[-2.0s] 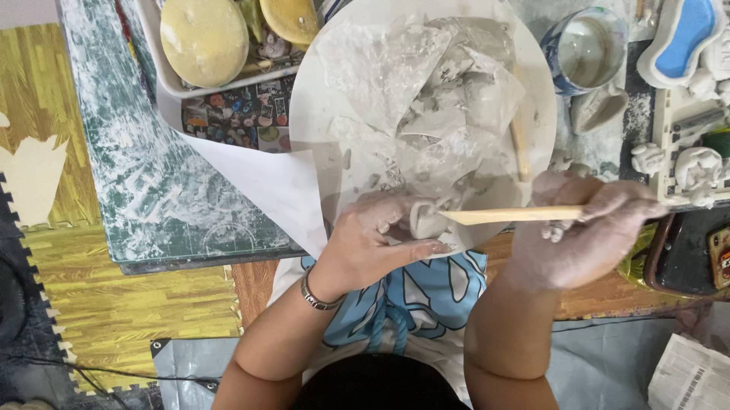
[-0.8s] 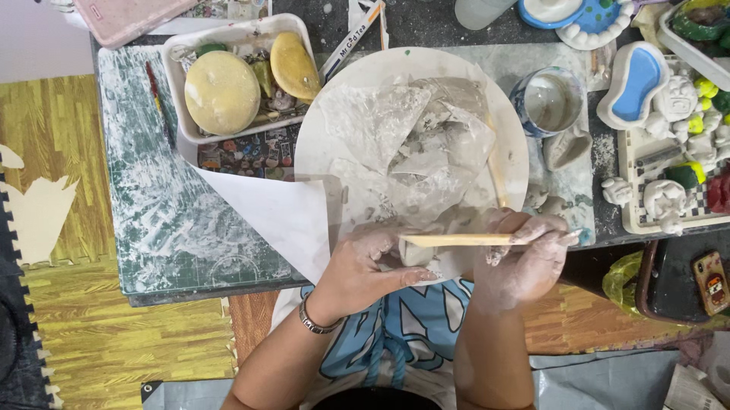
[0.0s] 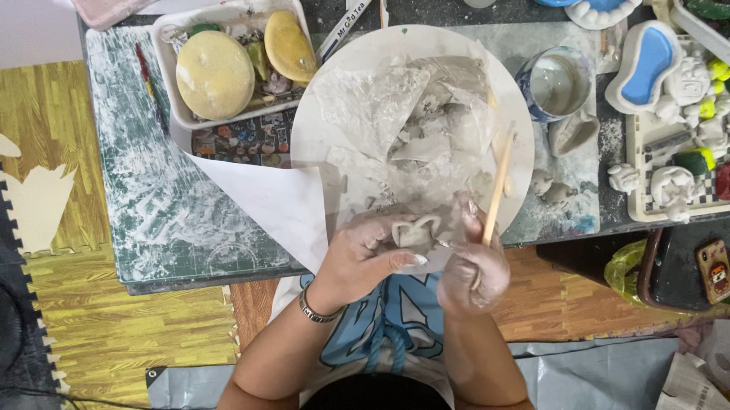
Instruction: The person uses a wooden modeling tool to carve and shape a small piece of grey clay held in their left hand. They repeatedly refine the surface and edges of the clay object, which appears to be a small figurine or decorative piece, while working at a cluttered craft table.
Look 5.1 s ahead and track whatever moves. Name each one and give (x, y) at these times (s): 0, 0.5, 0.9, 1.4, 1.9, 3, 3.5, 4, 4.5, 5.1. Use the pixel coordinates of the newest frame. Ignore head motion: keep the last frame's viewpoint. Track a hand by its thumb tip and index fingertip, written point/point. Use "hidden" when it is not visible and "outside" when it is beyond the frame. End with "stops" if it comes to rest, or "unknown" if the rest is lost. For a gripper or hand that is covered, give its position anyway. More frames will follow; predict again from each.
small grey clay figurine: (415, 233) (410, 225) (414, 224) (409, 220) (410, 218) (412, 218) (424, 213) (444, 245) (429, 272) (402, 260)
wooden modeling tool with angled blade: (497, 191) (463, 219) (464, 219) (460, 216) (461, 213) (462, 211) (477, 204) (451, 212) (436, 223) (537, 245)
left hand: (416, 259)/(418, 233) (398, 232)/(417, 224) (392, 226)/(413, 212) (397, 232)/(412, 216) (405, 235)/(414, 214) (403, 231)/(412, 215) (391, 238)/(405, 208) (418, 276)/(408, 194) (437, 315)/(435, 249) (410, 291)/(407, 258)
right hand: (444, 262)/(465, 248) (399, 259)/(441, 248) (397, 241)/(437, 243) (403, 243)/(435, 235) (403, 244)/(435, 243) (404, 243)/(436, 239) (419, 240)/(460, 237) (461, 283)/(464, 243) (460, 291)/(453, 244) (487, 282)/(489, 285)

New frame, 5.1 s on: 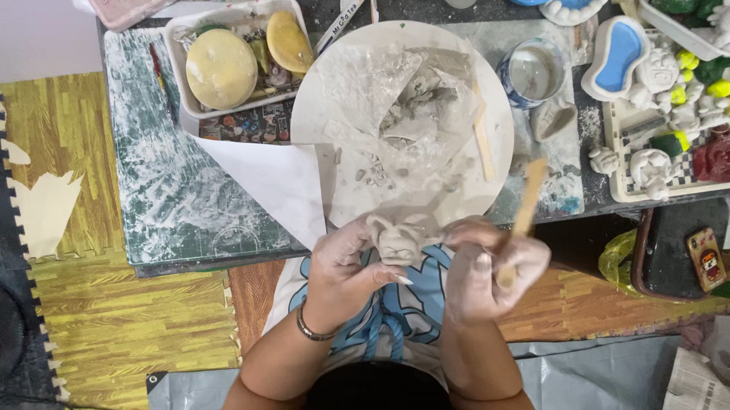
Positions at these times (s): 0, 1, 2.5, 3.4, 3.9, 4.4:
small grey clay figurine: (397, 240) (401, 245) (396, 242) (396, 233) (433, 257) (411, 215)
wooden modeling tool with angled blade: (521, 222) (479, 241) (516, 261) (479, 240) (530, 195) (506, 284)
left hand: (405, 268)/(401, 240) (419, 276)/(395, 233) (382, 267)/(402, 244) (403, 256)/(399, 241) (435, 287)/(418, 249) (417, 234)/(396, 211)
right hand: (477, 259)/(480, 264) (420, 281)/(463, 279) (437, 309)/(455, 287) (417, 291)/(443, 271) (491, 268)/(507, 241) (533, 343)/(513, 307)

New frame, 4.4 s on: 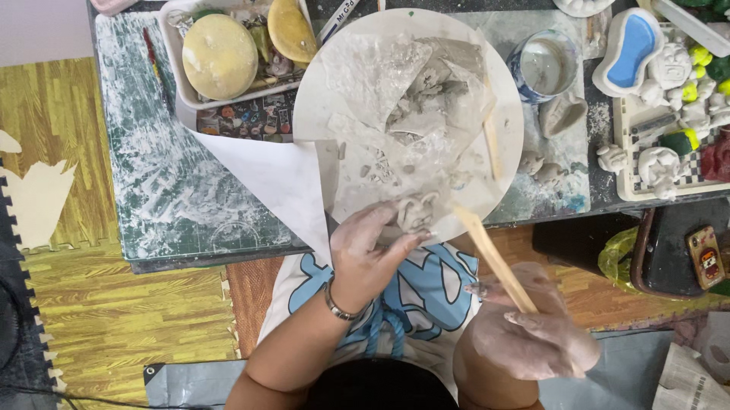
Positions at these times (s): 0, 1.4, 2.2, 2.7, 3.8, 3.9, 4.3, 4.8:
small grey clay figurine: (415, 213) (393, 196) (422, 199) stops
wooden modeling tool with angled blade: (513, 287) (515, 264) (464, 276) (468, 286) (453, 276) (454, 276) stops
left hand: (421, 232)/(400, 208) (397, 220)/(377, 187) (424, 225)/(406, 179) stops
right hand: (540, 349)/(520, 311) (560, 337)/(562, 292) (472, 305)/(472, 289) (492, 328)/(476, 297) (471, 316)/(460, 282) (479, 331)/(466, 293) (463, 309)/(462, 286) (467, 303)/(463, 280)

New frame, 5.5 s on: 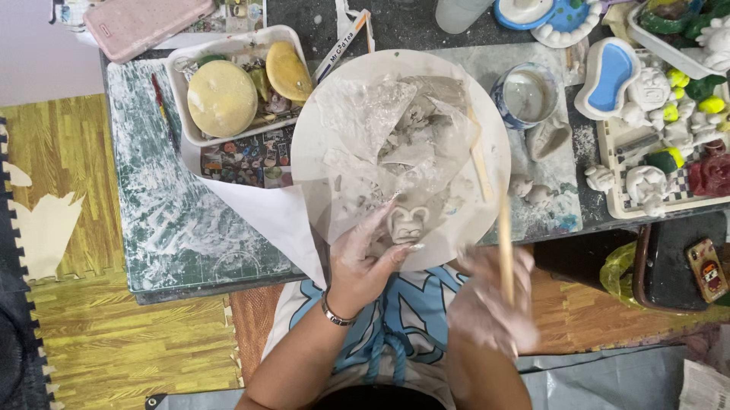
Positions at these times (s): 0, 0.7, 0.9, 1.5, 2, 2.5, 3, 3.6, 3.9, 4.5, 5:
small grey clay figurine: (407, 224) (413, 231) (412, 232) (415, 231) (413, 229) (413, 231) (416, 232) (416, 237) (418, 245) (413, 223) (416, 231)
wooden modeling tool with angled blade: (506, 273) (477, 190) (460, 188) (460, 191) (468, 187) (461, 188) (457, 186) (531, 139) outside (516, 203) (504, 224)
left hand: (410, 246)/(390, 202) (413, 251)/(401, 212) (415, 252)/(404, 218) (418, 250)/(402, 221) (413, 252)/(401, 220) (417, 250)/(400, 221) (415, 254)/(402, 223) (412, 257)/(400, 229) (419, 266)/(408, 235) (413, 249)/(402, 220) (414, 253)/(399, 221)
right hand: (481, 298)/(480, 297) (440, 228)/(470, 218) (426, 232)/(462, 209) (424, 228)/(457, 202) (433, 227)/(463, 211) (422, 224)/(456, 204) (450, 211)/(454, 204) (592, 168)/(540, 147) outside (582, 201)/(537, 208) (559, 225)/(527, 222)

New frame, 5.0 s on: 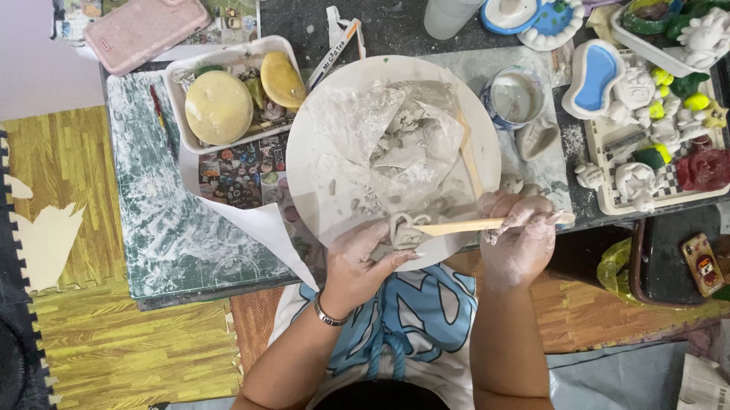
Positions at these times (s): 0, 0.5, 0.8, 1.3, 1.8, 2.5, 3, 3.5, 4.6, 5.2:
small grey clay figurine: (408, 232) (406, 232) (407, 232) (406, 232) (408, 231) (408, 228) (407, 232) (405, 233) (387, 222) (388, 221)
wooden modeling tool with angled blade: (493, 223) (494, 222) (493, 223) (494, 226) (501, 225) (515, 235) (499, 250) (548, 147) (479, 214) (477, 214)
left hand: (408, 254)/(391, 224) (406, 253)/(394, 223) (408, 255)/(393, 223) (405, 255)/(391, 226) (406, 255)/(388, 224) (409, 248)/(394, 217) (414, 249)/(393, 226) (405, 252)/(397, 221) (389, 246)/(384, 212) (390, 246)/(383, 209)
right hand: (545, 222)/(515, 220) (545, 223)/(515, 221) (548, 223)/(516, 222) (543, 226)/(512, 228) (551, 228)/(522, 227) (566, 246)/(539, 241) (547, 273)/(527, 255) (583, 170)/(565, 157) (533, 210)/(510, 216) (537, 209)/(501, 220)

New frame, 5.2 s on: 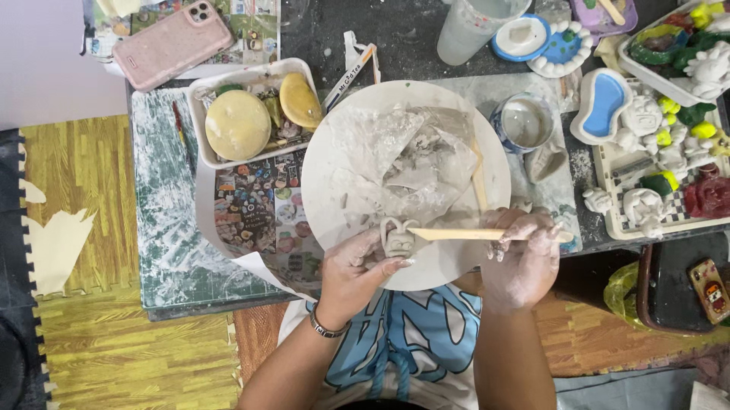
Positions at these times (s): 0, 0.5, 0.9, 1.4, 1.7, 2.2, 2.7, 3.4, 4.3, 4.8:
small grey clay figurine: (398, 238) (401, 241) (411, 262) (412, 262) (411, 260) (414, 257) (415, 255) (413, 255) (411, 253) (407, 251)
wooden modeling tool with angled blade: (488, 235) (497, 237) (451, 208) (438, 205) (438, 204) (462, 212) (473, 324) (462, 315) (512, 319) (467, 238)
left hand: (399, 262)/(394, 225) (400, 265)/(394, 229) (407, 286)/(407, 254) (409, 284)/(404, 251) (409, 283)/(398, 249) (409, 281)/(397, 235) (413, 278)/(401, 232) (413, 278)/(403, 231) (412, 276)/(396, 227) (405, 273)/(387, 220)
right hand: (548, 233)/(512, 241) (560, 244)/(526, 239) (449, 244)/(450, 233) (435, 249)/(445, 232) (431, 252)/(445, 236) (451, 251)/(459, 236) (490, 364)/(470, 326) (470, 335)/(458, 310) (537, 353)/(524, 336) (472, 271)/(457, 266)

